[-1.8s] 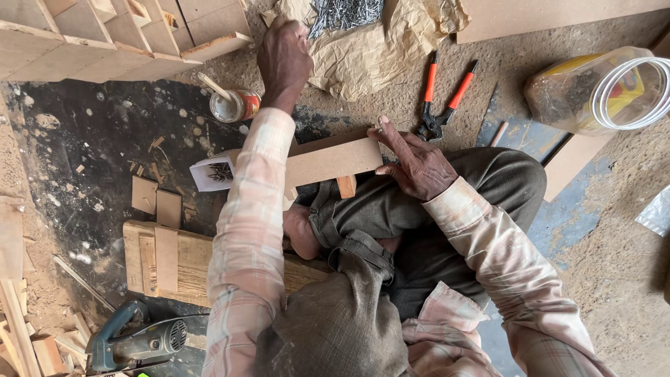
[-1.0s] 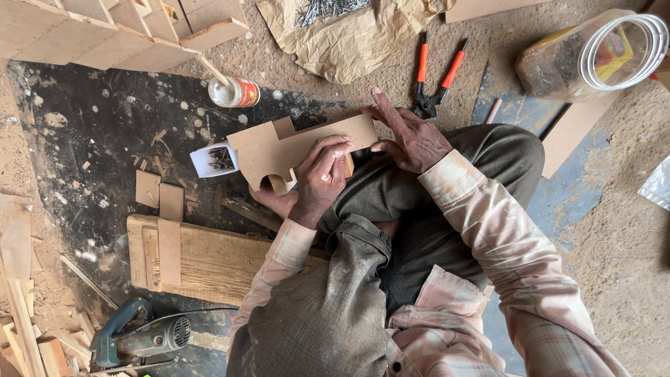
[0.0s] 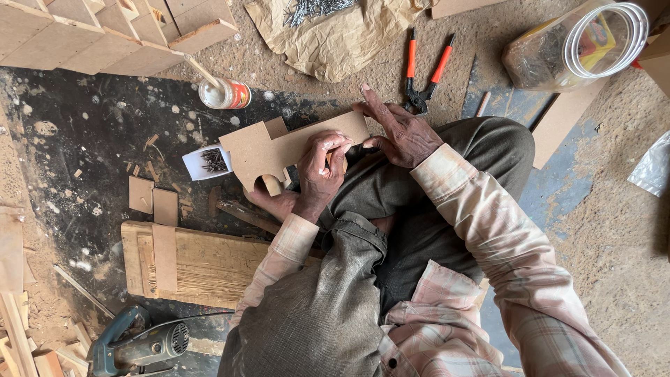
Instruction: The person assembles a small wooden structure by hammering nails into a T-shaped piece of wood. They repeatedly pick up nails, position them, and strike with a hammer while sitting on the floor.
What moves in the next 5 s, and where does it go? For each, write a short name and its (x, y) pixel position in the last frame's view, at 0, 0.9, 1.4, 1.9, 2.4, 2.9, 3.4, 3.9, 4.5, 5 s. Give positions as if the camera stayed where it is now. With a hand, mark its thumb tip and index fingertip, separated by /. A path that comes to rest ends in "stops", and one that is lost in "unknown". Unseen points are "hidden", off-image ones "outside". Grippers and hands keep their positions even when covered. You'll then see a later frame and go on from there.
left hand: (343, 144)/(339, 140) (345, 143)/(342, 138) (345, 143)/(345, 138) (341, 149)/(351, 147) (344, 146)/(349, 150) (347, 146)/(354, 151) (348, 147)/(353, 153) (346, 151)/(352, 155) (342, 152)/(344, 155) (340, 156)/(343, 156)
right hand: (368, 147)/(370, 86) (367, 148)/(371, 86) (367, 149)/(371, 86) (366, 150)/(371, 85) (412, 110)/(427, 57) (425, 97)/(453, 44) (518, 177)/(553, 152) (459, 155)/(474, 133) (452, 153)/(465, 130) (402, 160)/(409, 137)

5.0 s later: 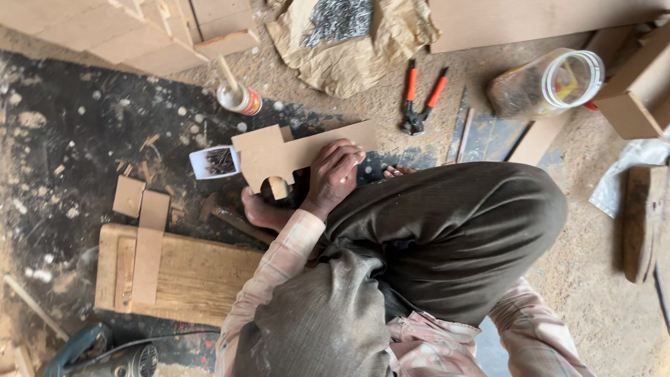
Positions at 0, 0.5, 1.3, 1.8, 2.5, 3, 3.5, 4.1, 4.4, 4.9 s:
wooden-handled hammer: (230, 218) (230, 218) (230, 218) (230, 218) (232, 216) (224, 228) (354, 216) (348, 193) stops
left hand: (355, 157)/(359, 157) (351, 158)/(357, 157) (352, 162)/(353, 160) (355, 160)/(356, 157) (251, 226)/(234, 226) (233, 251)/(229, 246) (338, 242)/(326, 243) (340, 196)/(345, 194) (347, 158)/(357, 153) (351, 151)/(347, 140)
right hand: (401, 173)/(408, 152) (540, 173)/(567, 157) (377, 142)/(399, 109) (374, 142)/(396, 106) (375, 143)/(397, 107) (372, 145)/(400, 105) stops

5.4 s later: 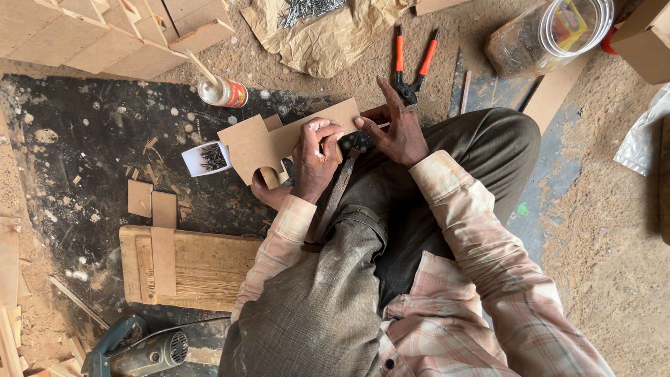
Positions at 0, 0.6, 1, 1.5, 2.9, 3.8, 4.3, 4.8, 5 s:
wooden-handled hammer: (343, 176) (343, 176) (343, 176) (338, 183) (418, 154) (407, 137) (382, 141) stops
right hand: (358, 123)/(384, 76) (358, 123)/(384, 76) (359, 123)/(384, 77) (337, 190)/(348, 159) (402, 189)/(396, 156) (390, 172)/(400, 133) (376, 174)/(378, 138) (380, 174)/(372, 138) (384, 177)/(374, 142)

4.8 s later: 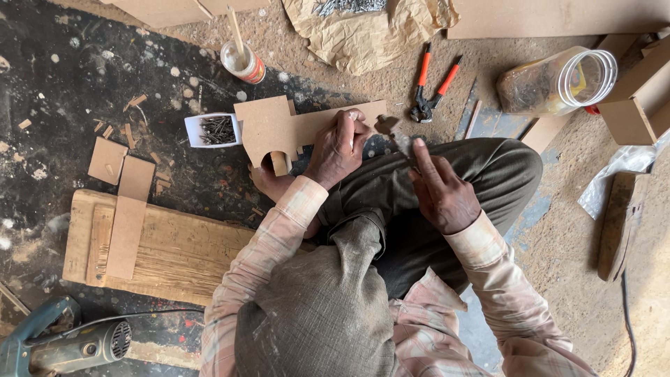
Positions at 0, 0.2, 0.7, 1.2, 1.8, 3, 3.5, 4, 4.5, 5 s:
wooden-handled hammer: (402, 143) (396, 147) (407, 143) (405, 141) (410, 96) (403, 140) (391, 147) (399, 143) (388, 147) (403, 143)
left hand: (363, 131)/(357, 120) (366, 132)/(359, 121) (365, 132)/(358, 123) (364, 132)/(358, 123) (356, 136)/(358, 111) (361, 139)/(365, 108) stops
right hand: (411, 179)/(419, 142) (409, 183)/(412, 146) (413, 175)/(424, 139) (413, 180)/(421, 143) (395, 131)/(425, 90) (410, 168)/(418, 134) (408, 177)/(408, 141) (409, 174)/(415, 137) (405, 177)/(404, 143) (409, 170)/(419, 135)

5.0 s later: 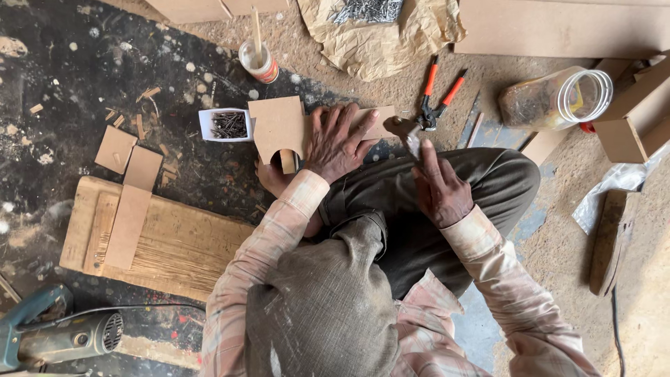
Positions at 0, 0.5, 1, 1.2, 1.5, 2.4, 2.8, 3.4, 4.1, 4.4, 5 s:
T-shaped wooden assembly: (301, 128) (304, 126) (297, 123) (297, 122) (324, 130) (324, 128) (326, 127) (327, 127) (333, 123) (348, 123) (349, 124)
wooden-handled hammer: (412, 143) (421, 100) (410, 96) stops
left hand: (372, 143)/(375, 112) (372, 144)/(376, 109) (355, 144)/(351, 99) (359, 146)/(350, 97) (373, 132)/(388, 103) (313, 160)/(313, 106) (313, 152)/(319, 110) (306, 153)/(315, 118) (347, 15)/outside outside outside
right hand: (415, 171)/(428, 137) (401, 128)/(436, 96) (390, 123)/(420, 91) (390, 123)/(420, 91) (392, 124)/(420, 94) (390, 121)/(418, 91) (390, 122)/(419, 91) (391, 123)/(418, 92) stops

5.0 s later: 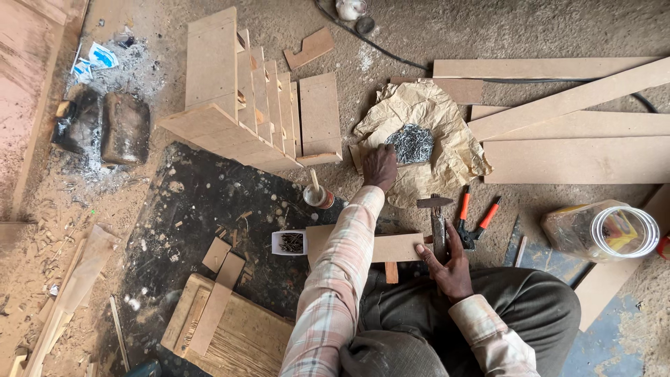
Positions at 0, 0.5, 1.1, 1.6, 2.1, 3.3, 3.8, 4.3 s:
T-shaped wooden assembly: (382, 248) (379, 248) (358, 252) (357, 252) (350, 248) (350, 248) (345, 248) (344, 247)
wooden-handled hammer: (438, 224) (437, 224) (436, 227) (435, 227) (434, 228) (434, 228) (402, 262) (377, 275)
left hand: (392, 152)/(392, 147) (386, 154)/(391, 146) (366, 188)/(368, 187) (341, 253)/(343, 249) (354, 261)/(353, 256) stops
right hand: (421, 249)/(445, 222) (419, 249)/(444, 219) (417, 248)/(440, 221) (417, 249)/(443, 223) (416, 250)/(444, 223) (415, 249)/(443, 222) (413, 287)/(415, 259) (392, 300)/(382, 272)

